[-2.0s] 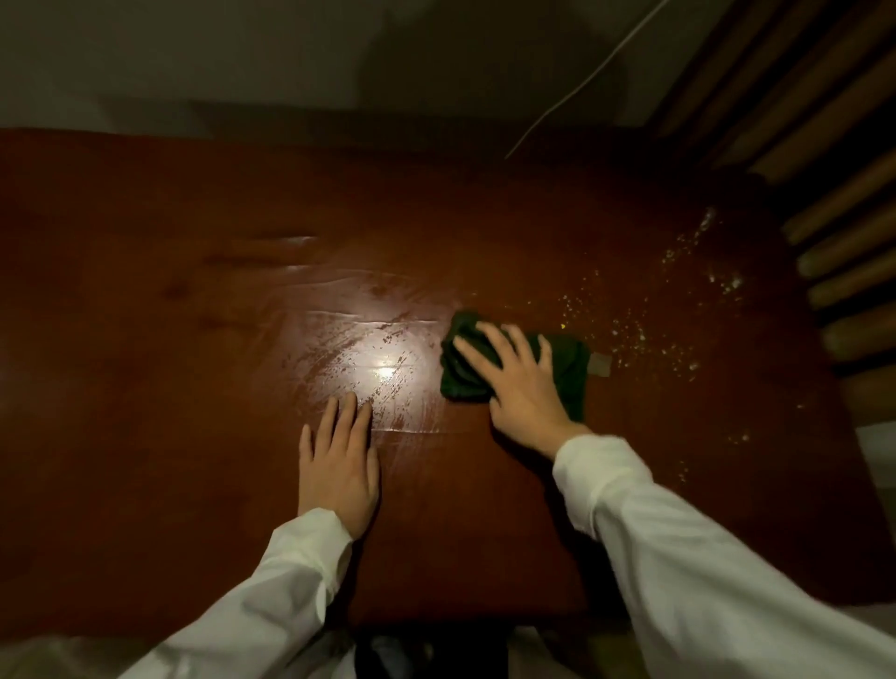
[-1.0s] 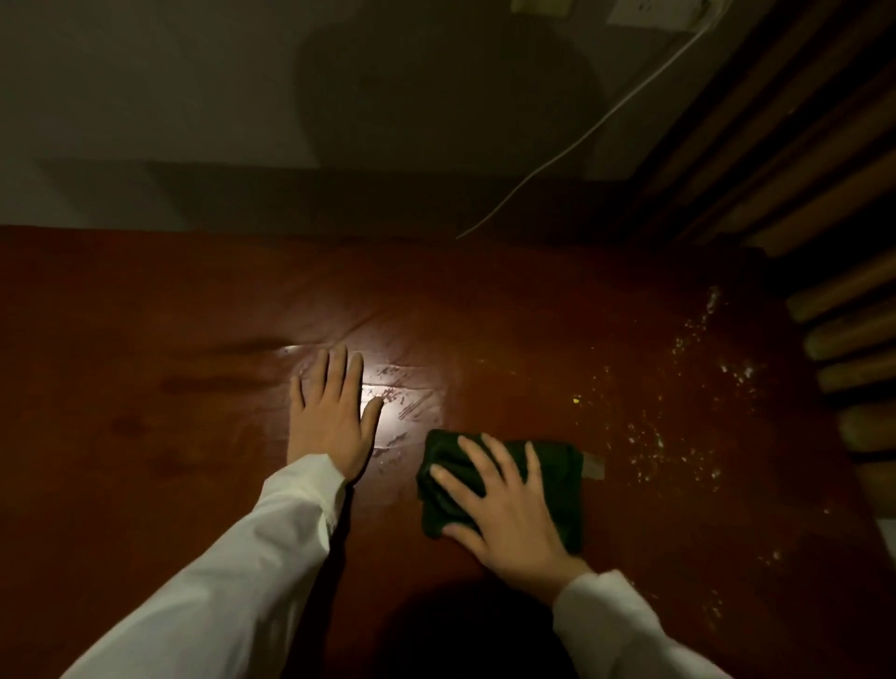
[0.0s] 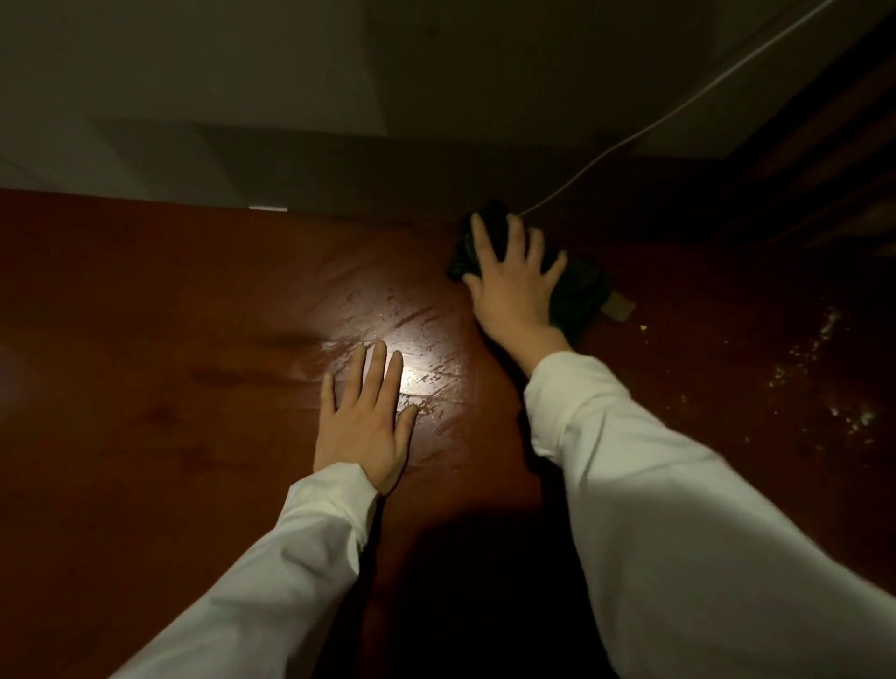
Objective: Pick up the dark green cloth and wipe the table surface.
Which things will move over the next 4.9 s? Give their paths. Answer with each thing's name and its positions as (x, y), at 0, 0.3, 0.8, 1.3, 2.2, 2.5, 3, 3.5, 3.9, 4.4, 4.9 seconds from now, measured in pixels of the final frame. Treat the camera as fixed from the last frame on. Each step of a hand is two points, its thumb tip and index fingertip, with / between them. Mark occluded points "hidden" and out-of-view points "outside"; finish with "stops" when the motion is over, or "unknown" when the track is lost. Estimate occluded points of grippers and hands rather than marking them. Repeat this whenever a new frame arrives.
dark green cloth: (528, 273) (481, 299) (523, 287) (580, 314) (614, 334) (671, 394) (622, 298) (599, 299) (512, 333) (528, 476) (554, 612)
left hand: (411, 398)/(392, 353) (410, 398)/(391, 349) (410, 398)/(390, 352) (412, 398)/(391, 348) (413, 400)/(391, 348) (413, 401)/(392, 348) (411, 400)/(390, 353) (411, 399)/(392, 353) (411, 399)/(390, 353) (414, 401)/(395, 348) (481, 580)/(469, 511)
right hand: (467, 271)/(478, 212) (426, 311)/(417, 251) (465, 296)/(469, 228) (537, 288)/(585, 234) (578, 319)/(606, 265) (657, 359)/(728, 350) (597, 282)/(631, 236) (574, 290)/(576, 238) (484, 353)/(476, 293) (485, 492)/(511, 433) (505, 632)/(531, 566)

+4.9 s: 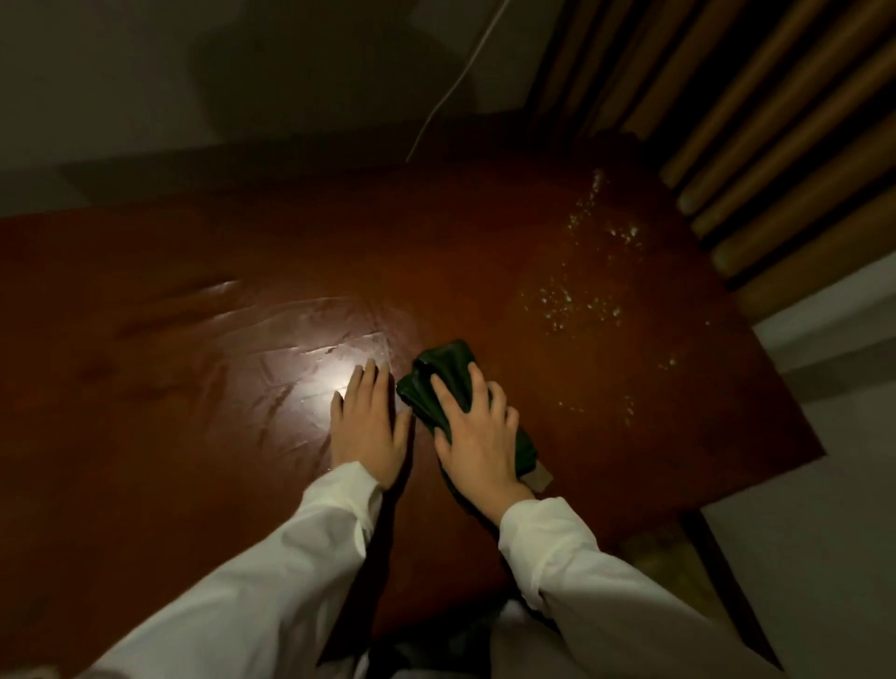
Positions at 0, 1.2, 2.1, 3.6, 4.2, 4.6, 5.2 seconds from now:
dark green cloth: (465, 410) (674, 407) (635, 393) (559, 342) (580, 296) (583, 349) (570, 326)
left hand: (404, 402)/(383, 363) (482, 449)/(453, 410) (484, 448)/(454, 413) (482, 448)/(455, 415) (505, 349)/(474, 318) (477, 297)/(451, 268) (474, 293)/(448, 263)
right hand: (437, 442)/(438, 383) (645, 409)/(653, 365) (602, 403)/(615, 363) (533, 362)/(520, 326) (550, 305)/(549, 266) (557, 378)/(554, 335) (542, 354)/(537, 313)

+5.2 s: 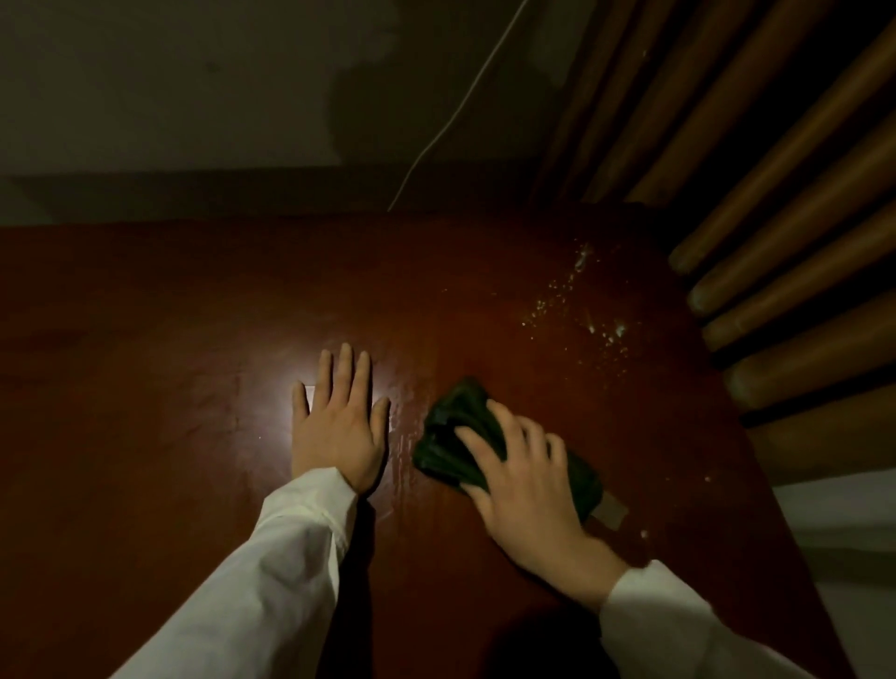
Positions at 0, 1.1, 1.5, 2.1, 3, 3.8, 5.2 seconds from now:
dark green cloth: (505, 455) (505, 306) (540, 469) (571, 390) (499, 237) (574, 245) (645, 309)
left hand: (380, 391)/(358, 346) (383, 391)/(359, 343) (385, 394)/(362, 348) (435, 326)/(406, 282) (442, 311)/(410, 270) stops
right hand: (463, 487)/(462, 430) (461, 315)/(473, 268) (507, 495)/(502, 443) (538, 414)/(535, 368) (466, 244)/(465, 205) (542, 233)/(574, 199) (621, 288)/(655, 259)

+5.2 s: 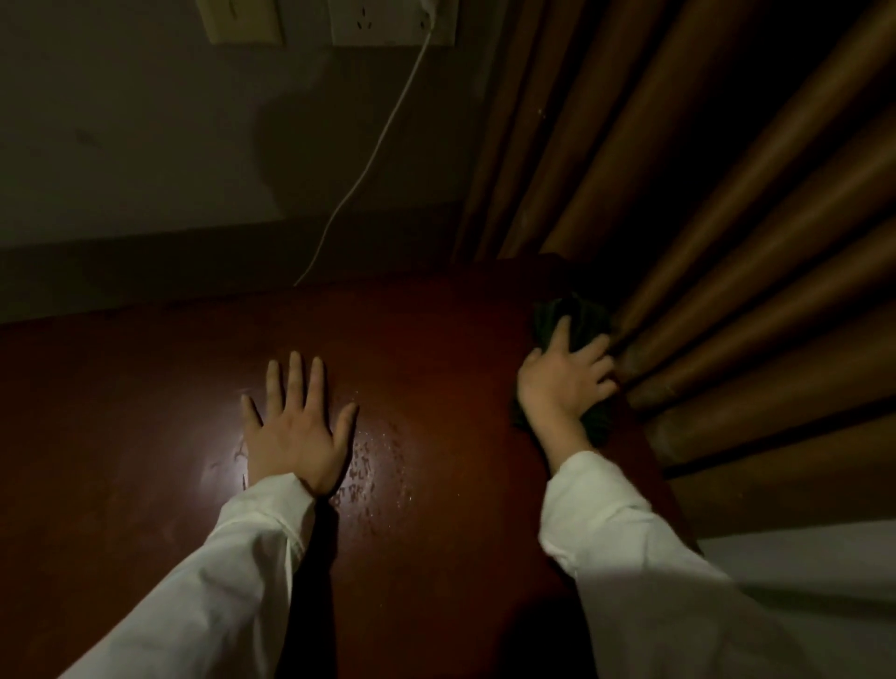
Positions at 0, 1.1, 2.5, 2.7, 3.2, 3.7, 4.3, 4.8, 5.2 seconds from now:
dark green cloth: (566, 368) (498, 480) outside outside outside outside (600, 468) (720, 658) outside
left hand: (350, 398)/(312, 353) (346, 402)/(315, 360) (452, 594)/(432, 526) (449, 589)/(432, 525) (449, 592)/(434, 527) (456, 586)/(436, 531) (478, 500)/(452, 446) (492, 523)/(468, 465) outside/(557, 633)
right hand: (539, 349)/(570, 316) (464, 479)/(476, 420) outside/(677, 619) outside/(692, 617) outside outside/(589, 668) (564, 451)/(597, 407) (675, 621)/(722, 580) outside

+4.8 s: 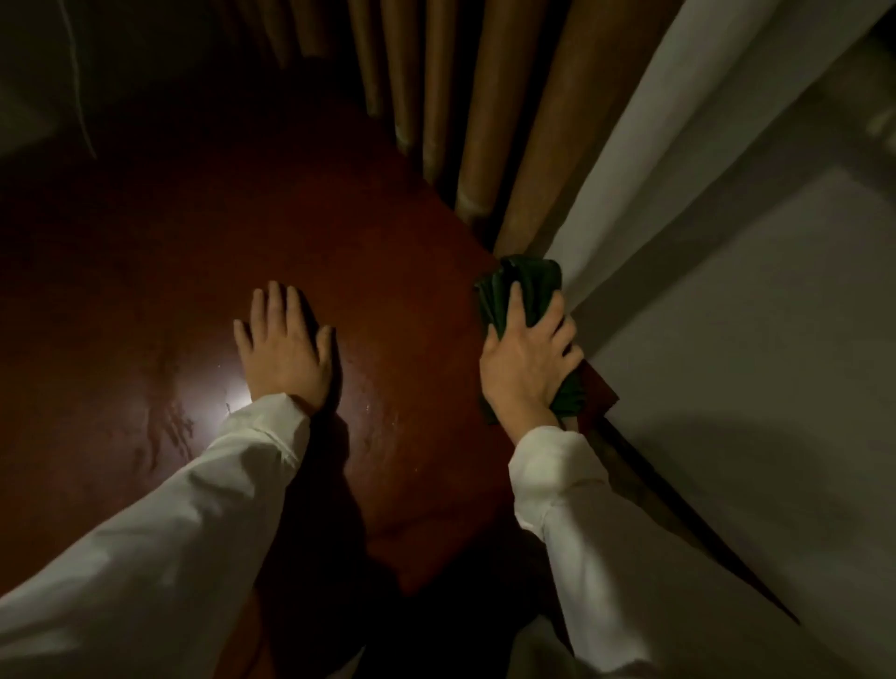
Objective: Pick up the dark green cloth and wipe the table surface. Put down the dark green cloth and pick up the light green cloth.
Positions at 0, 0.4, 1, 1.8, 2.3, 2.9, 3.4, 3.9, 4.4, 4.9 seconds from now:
dark green cloth: (529, 336) (596, 402) (616, 432) (416, 336) (325, 197) (526, 323) (632, 435) (438, 490) outside outside
left hand: (325, 319)/(287, 284) (433, 431)/(398, 370) (407, 470)/(371, 404) (327, 380)/(286, 341) (283, 331)/(235, 297) (285, 331)/(236, 298) (383, 438)/(353, 395) (458, 461)/(440, 398) outside outside
right hand: (493, 328)/(519, 281) (562, 394)/(588, 346) (602, 418)/(627, 362) (389, 342)/(386, 283) (292, 205)/(282, 146) (483, 321)/(516, 275) (617, 428)/(657, 385) (431, 481)/(445, 370) outside outside

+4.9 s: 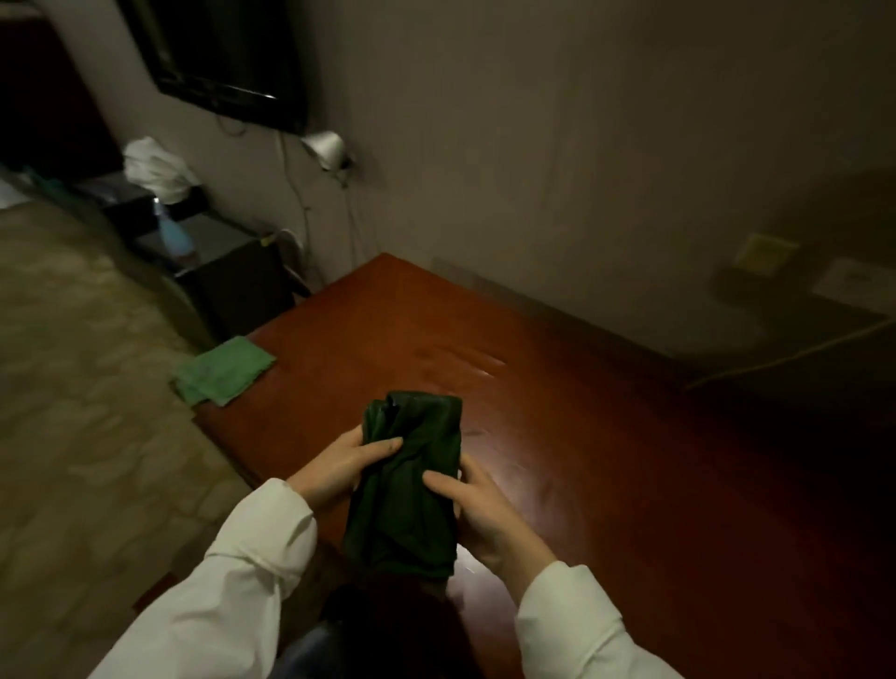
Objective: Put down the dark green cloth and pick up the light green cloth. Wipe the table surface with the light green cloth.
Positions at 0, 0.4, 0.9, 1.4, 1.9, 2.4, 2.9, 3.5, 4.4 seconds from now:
dark green cloth: (406, 482) (303, 383) (136, 294) (125, 312) (121, 327) (153, 327) (228, 372) (208, 360) (216, 360)
light green cloth: (223, 371) (223, 371) (223, 371) (223, 371) (223, 371) (227, 341) (300, 319) (296, 355) (310, 317)
left hand: (407, 441)/(413, 418) (294, 356)/(299, 341) (136, 283)/(118, 275) (124, 298)/(103, 291) (120, 312)/(101, 302) (153, 306)/(156, 301) (234, 353)/(240, 340) (255, 356)/(256, 333) (252, 347)/(249, 339)
right hand: (417, 474)/(417, 445) (313, 370)/(314, 356) (145, 271)/(146, 259) (215, 319)/(211, 321) (223, 340)/(215, 316) (250, 327)/(251, 319) (313, 311)/(318, 307) (279, 358)/(286, 358) (282, 326)/(287, 316)

